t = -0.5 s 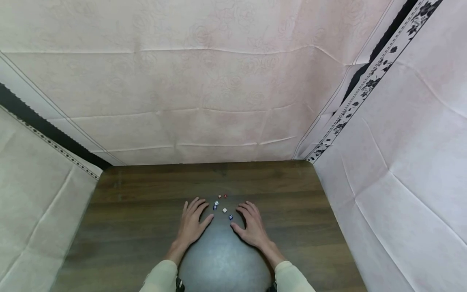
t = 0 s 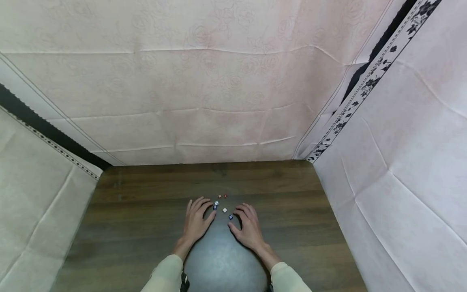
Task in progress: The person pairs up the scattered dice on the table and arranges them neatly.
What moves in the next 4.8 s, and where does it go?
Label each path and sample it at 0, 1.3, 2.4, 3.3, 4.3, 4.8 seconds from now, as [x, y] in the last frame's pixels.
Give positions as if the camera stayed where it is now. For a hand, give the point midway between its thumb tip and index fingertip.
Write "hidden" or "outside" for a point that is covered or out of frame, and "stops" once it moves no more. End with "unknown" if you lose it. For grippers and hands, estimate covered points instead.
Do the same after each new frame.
blue die: [231, 217] [231, 217] [223, 230] stops
blue die: [215, 207] [215, 207] [215, 208] [214, 207] [213, 220] [218, 229]
left hand: [213, 208] [213, 208] [213, 208] [213, 208] [211, 221] [216, 230]
right hand: [230, 219] [230, 218] [222, 231] stops

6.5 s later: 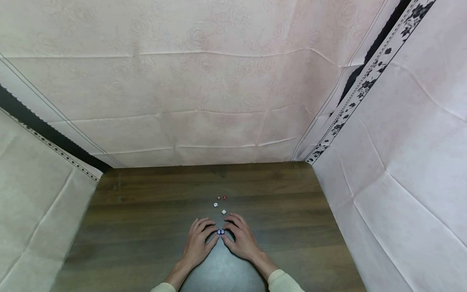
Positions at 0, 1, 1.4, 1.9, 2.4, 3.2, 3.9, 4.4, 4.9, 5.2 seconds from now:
white die: [224, 212] [224, 212] [224, 211] [224, 211] [225, 213] [223, 222] stops
right hand: [221, 233] [224, 214] [222, 213] [223, 213] [223, 214] [221, 223] stops

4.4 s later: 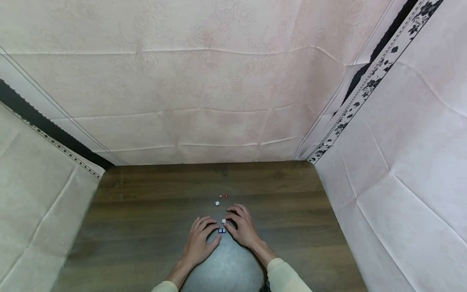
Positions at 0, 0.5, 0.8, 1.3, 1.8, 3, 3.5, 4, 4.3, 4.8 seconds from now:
white die: [217, 203] [217, 203] [217, 203] [217, 203] [218, 204] [217, 204] [215, 210] [215, 218] [217, 221] [219, 221]
left hand: [219, 232] [215, 226] [213, 217] [213, 206] [216, 204] [215, 206] [213, 211] [214, 220] [215, 222] [217, 222]

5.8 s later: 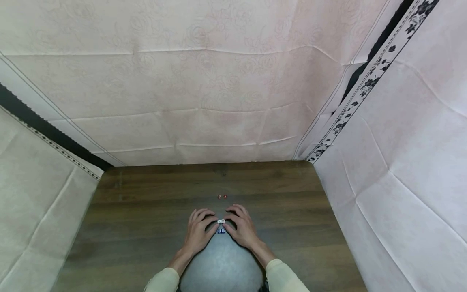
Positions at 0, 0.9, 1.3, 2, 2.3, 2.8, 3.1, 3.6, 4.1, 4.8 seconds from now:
small red die: [225, 196] [225, 196] [225, 196] [225, 196] [225, 196] [225, 196] [225, 196] [225, 196] [224, 197] [225, 208]
right hand: [222, 222] [222, 222] [221, 222] [224, 222] [227, 217] [228, 204] [226, 199] [223, 196] [223, 197] [223, 209]

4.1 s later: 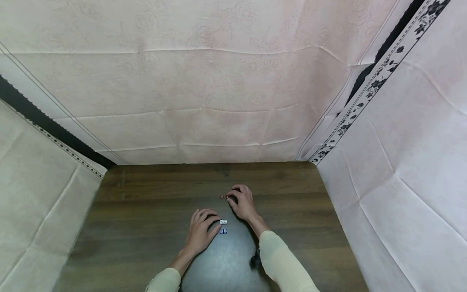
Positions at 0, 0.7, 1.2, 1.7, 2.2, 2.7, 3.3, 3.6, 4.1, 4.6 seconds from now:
small red die: [227, 197] [227, 208] [225, 213] stops
left hand: [220, 223] [220, 223] [220, 223] [220, 223] [220, 223] [218, 222] [215, 213] [216, 205] [219, 197] [220, 196]
right hand: [225, 197] [225, 209] [224, 214] stops

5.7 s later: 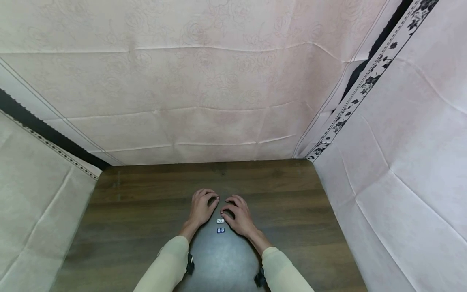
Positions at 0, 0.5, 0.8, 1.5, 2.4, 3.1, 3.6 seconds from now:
small red die: [217, 198] [216, 205] [215, 209] [218, 212] stops
left hand: [216, 199] [215, 206] [215, 209] [217, 213] stops

